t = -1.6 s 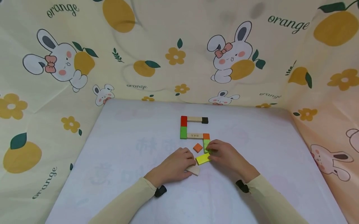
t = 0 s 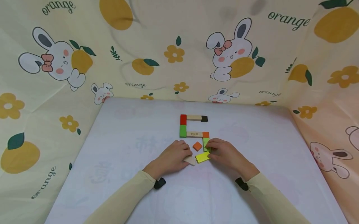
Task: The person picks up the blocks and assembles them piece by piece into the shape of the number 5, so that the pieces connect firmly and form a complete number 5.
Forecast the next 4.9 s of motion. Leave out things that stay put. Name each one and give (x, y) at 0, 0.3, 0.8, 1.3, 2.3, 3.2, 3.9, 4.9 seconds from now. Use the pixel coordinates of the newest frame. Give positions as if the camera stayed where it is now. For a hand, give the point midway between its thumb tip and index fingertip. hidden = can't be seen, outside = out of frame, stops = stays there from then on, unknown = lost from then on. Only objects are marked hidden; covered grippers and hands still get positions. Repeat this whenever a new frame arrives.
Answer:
left hand: (194, 159) (193, 159) (194, 159) (185, 149) (184, 152) (185, 153) (185, 152) (203, 144)
right hand: (210, 153) (210, 153) (210, 152) (202, 164) (200, 166) unknown

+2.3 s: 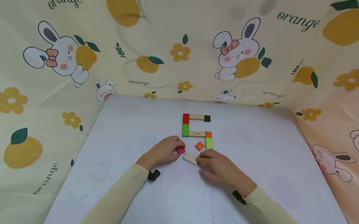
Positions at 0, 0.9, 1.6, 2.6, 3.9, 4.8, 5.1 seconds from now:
small orange square block: (200, 146) (200, 146) (200, 146) (201, 146) (180, 138) (177, 143) (177, 145)
left hand: (186, 152) (187, 152) (187, 152) (205, 143) (186, 140) (184, 146) (185, 149)

